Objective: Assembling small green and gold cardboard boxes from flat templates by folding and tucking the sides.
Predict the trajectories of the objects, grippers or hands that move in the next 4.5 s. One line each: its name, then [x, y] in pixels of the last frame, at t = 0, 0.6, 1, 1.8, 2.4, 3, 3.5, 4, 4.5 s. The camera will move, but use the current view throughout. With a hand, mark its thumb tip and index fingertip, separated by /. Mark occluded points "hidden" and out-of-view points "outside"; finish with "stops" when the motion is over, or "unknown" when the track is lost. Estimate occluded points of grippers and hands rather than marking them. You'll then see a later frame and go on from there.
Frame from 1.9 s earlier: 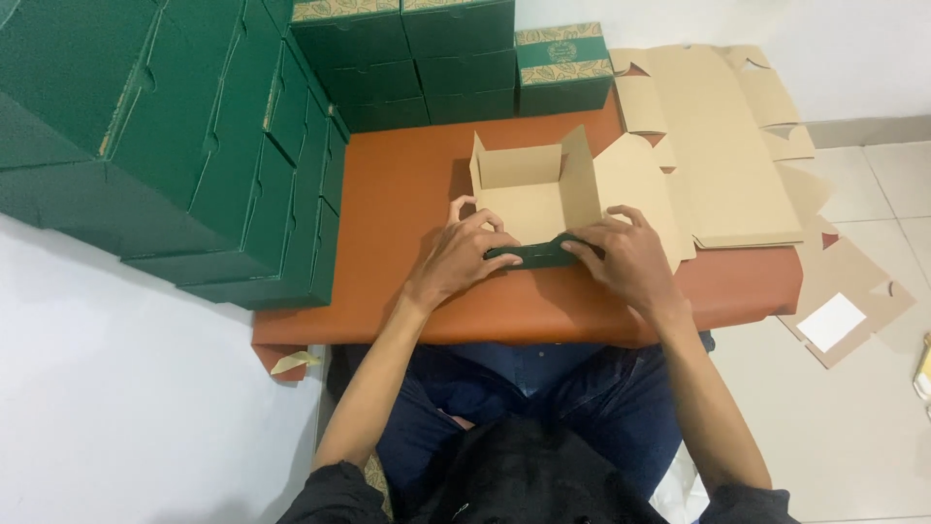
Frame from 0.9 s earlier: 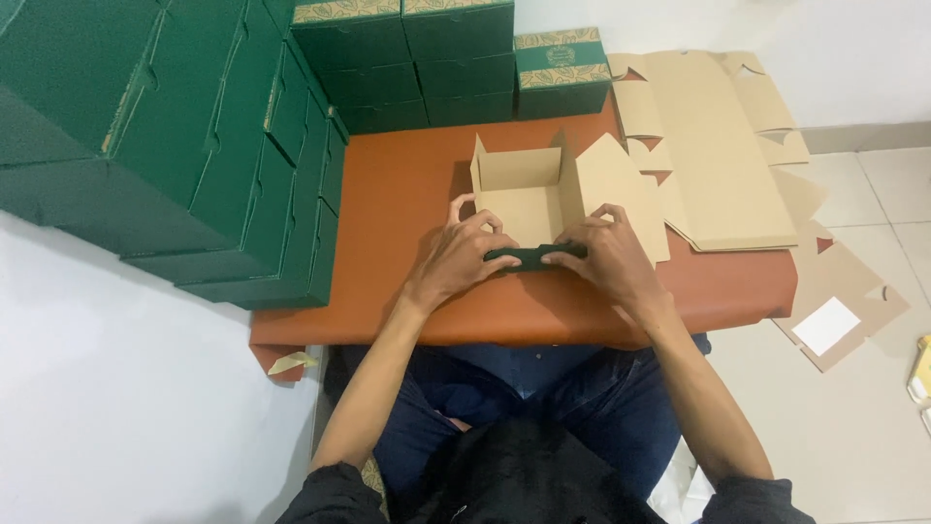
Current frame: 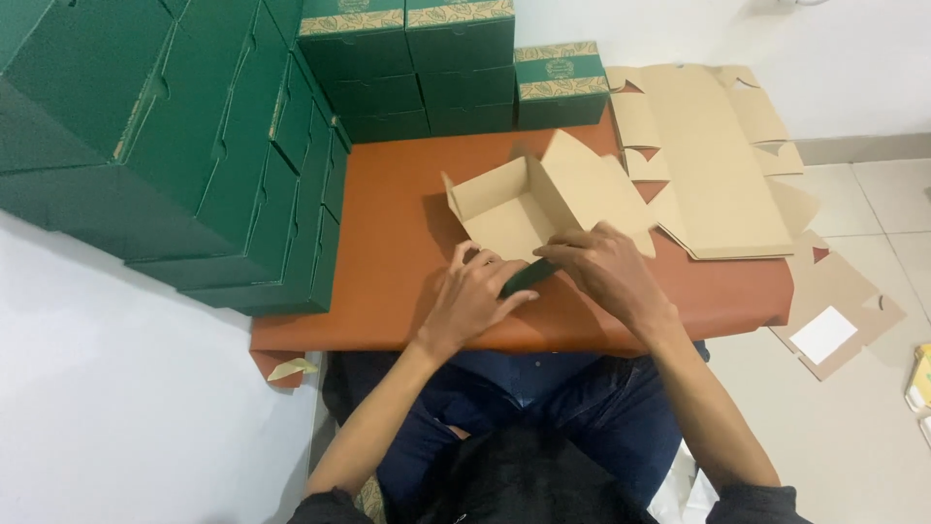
green and gold cardboard box: [516, 221] [522, 244] [519, 237] [521, 201] stops
left hand: [536, 296]/[524, 267] [469, 258]/[511, 245] [458, 266]/[484, 261] [519, 246]/[524, 232] [520, 254]/[516, 250] stops
right hand: [556, 259]/[547, 264] [585, 266]/[577, 259] [594, 235]/[575, 242] [577, 246]/[582, 239] [562, 234]/[580, 229] [545, 238]/[572, 229] [546, 239]/[554, 227] [552, 234]/[564, 226] [543, 236]/[560, 230]

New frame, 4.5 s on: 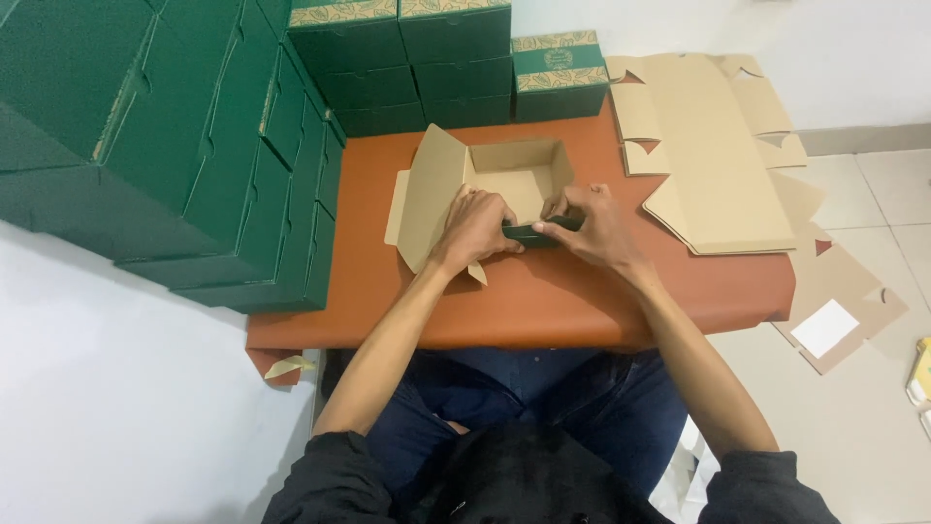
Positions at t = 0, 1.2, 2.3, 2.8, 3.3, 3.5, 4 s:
left hand: [514, 247]/[509, 241] [497, 225]/[521, 197] [511, 231]/[498, 226] [500, 222]/[492, 218] [498, 227]/[490, 224] [505, 229]/[494, 224] [494, 231]/[505, 213]
right hand: [536, 229]/[554, 223] [531, 241]/[545, 225] [528, 246]/[539, 225] [532, 241]/[539, 223] [529, 242]/[541, 228] [531, 244]/[546, 231] [530, 240]/[534, 228]

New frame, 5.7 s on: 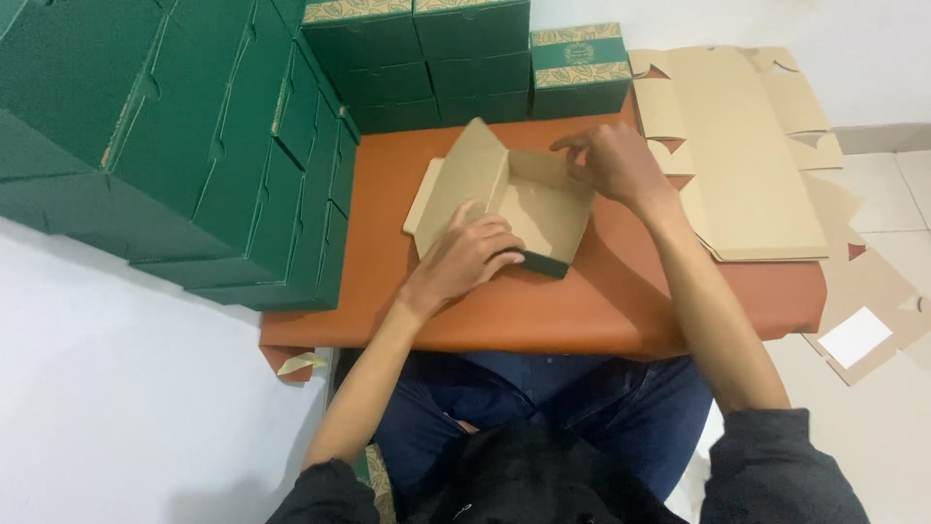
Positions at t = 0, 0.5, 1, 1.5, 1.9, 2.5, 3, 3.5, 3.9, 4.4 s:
green and gold cardboard box: [532, 213] [532, 224] [525, 223] [528, 236] stops
left hand: [518, 257]/[520, 248] [438, 168]/[420, 168] [461, 164]/[456, 129] [468, 218]/[485, 190] [477, 236]/[480, 199] [475, 253]/[483, 212] [488, 282]/[497, 227] [490, 272]/[503, 241] [487, 267]/[503, 241] [496, 277]/[505, 244]
right hand: [575, 169]/[560, 143] [577, 152]/[594, 130] [593, 136]/[604, 104] [588, 211]/[577, 156] [569, 231]/[562, 183] [567, 251]/[563, 197] [577, 285]/[564, 212] [573, 273]/[558, 236] [608, 251]/[561, 224] [585, 258]/[562, 233]

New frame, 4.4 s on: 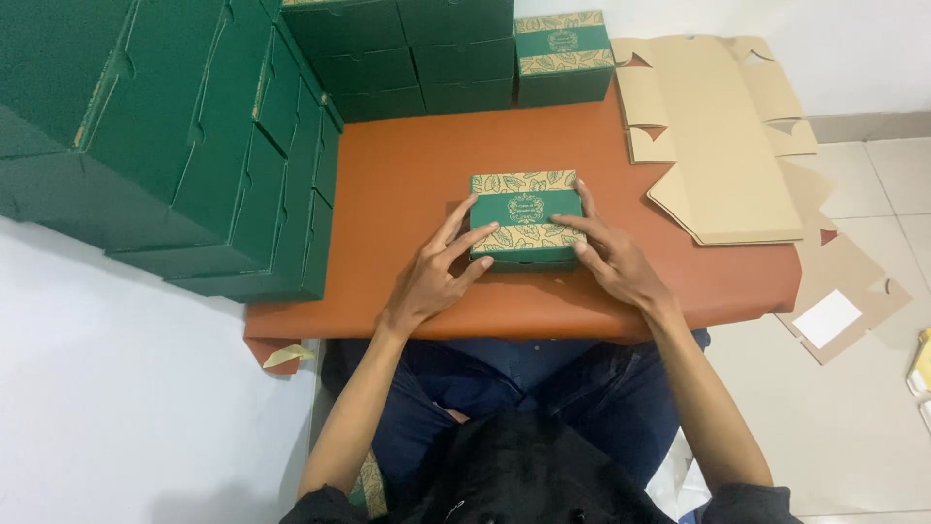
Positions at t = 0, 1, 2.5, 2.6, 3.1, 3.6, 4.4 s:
green and gold cardboard box: [527, 218] [526, 220] [569, 9] [566, 23] stops
flat cardboard box template: [710, 138] [710, 138] [710, 138] [710, 138] [711, 132] [722, 135] [725, 249]
left hand: [490, 261]/[499, 227] [489, 266]/[500, 227] [528, 71]/[551, 17] [556, 78]/[568, 38] [653, 184]/[641, 189] [664, 178]/[642, 177] [606, 199]/[600, 184]
right hand: [578, 242]/[555, 217] [559, 261]/[549, 232] [607, 58]/[606, 4] [632, 58]/outside [772, 174]/[795, 152] [800, 152]/[811, 158] [832, 278]/[824, 278]

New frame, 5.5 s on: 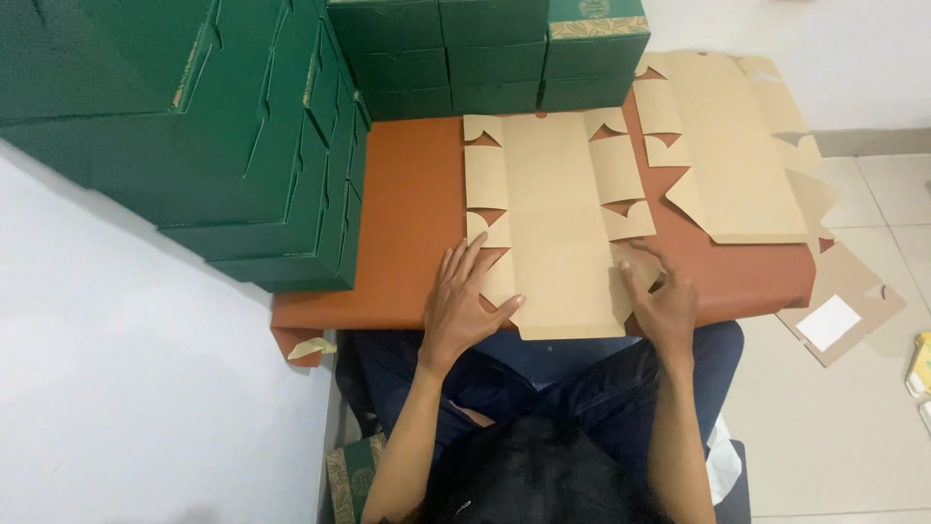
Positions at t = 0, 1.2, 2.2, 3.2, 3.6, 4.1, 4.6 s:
flat cardboard box template: [560, 221] [564, 217] [568, 209] [562, 209] [558, 205] [564, 204] [553, 201]
left hand: [526, 298]/[503, 255] [528, 295]/[500, 253] [566, 305]/[547, 264] [555, 348]/[538, 291] [550, 310]/[534, 291] [552, 309]/[535, 292] [554, 304]/[535, 289]
right hand: [621, 262]/[637, 242] [600, 276]/[608, 260] [593, 276]/[591, 270] [597, 328]/[600, 290] [588, 311]/[599, 290] [603, 274]/[624, 248] [594, 248]/[610, 196]

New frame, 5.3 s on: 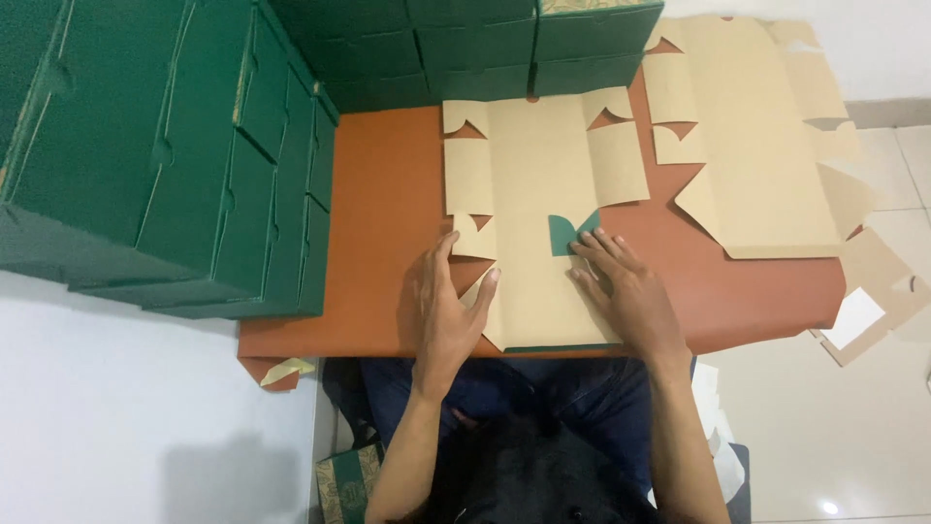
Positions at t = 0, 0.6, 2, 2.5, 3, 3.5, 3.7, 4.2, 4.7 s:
flat cardboard box template: [547, 218] [555, 213] [570, 239] [589, 250] [573, 246] [574, 259] [578, 265] [570, 269] [574, 226]
left hand: [498, 273]/[458, 232] [553, 276]/[528, 238] [484, 315]/[486, 240] [486, 316]/[485, 269] [522, 386]/[489, 304] [487, 377]/[511, 358] [510, 379]/[522, 360] [474, 343]/[514, 322] [524, 282]/[500, 200]
right hand: [571, 270]/[575, 249] [577, 270]/[577, 249] [683, 212]/[675, 185] [704, 244]/[694, 232] [678, 210]/[675, 190] [655, 217]/[667, 187] [638, 401]/[608, 296] [634, 378]/[623, 329] [647, 218]/[643, 219]

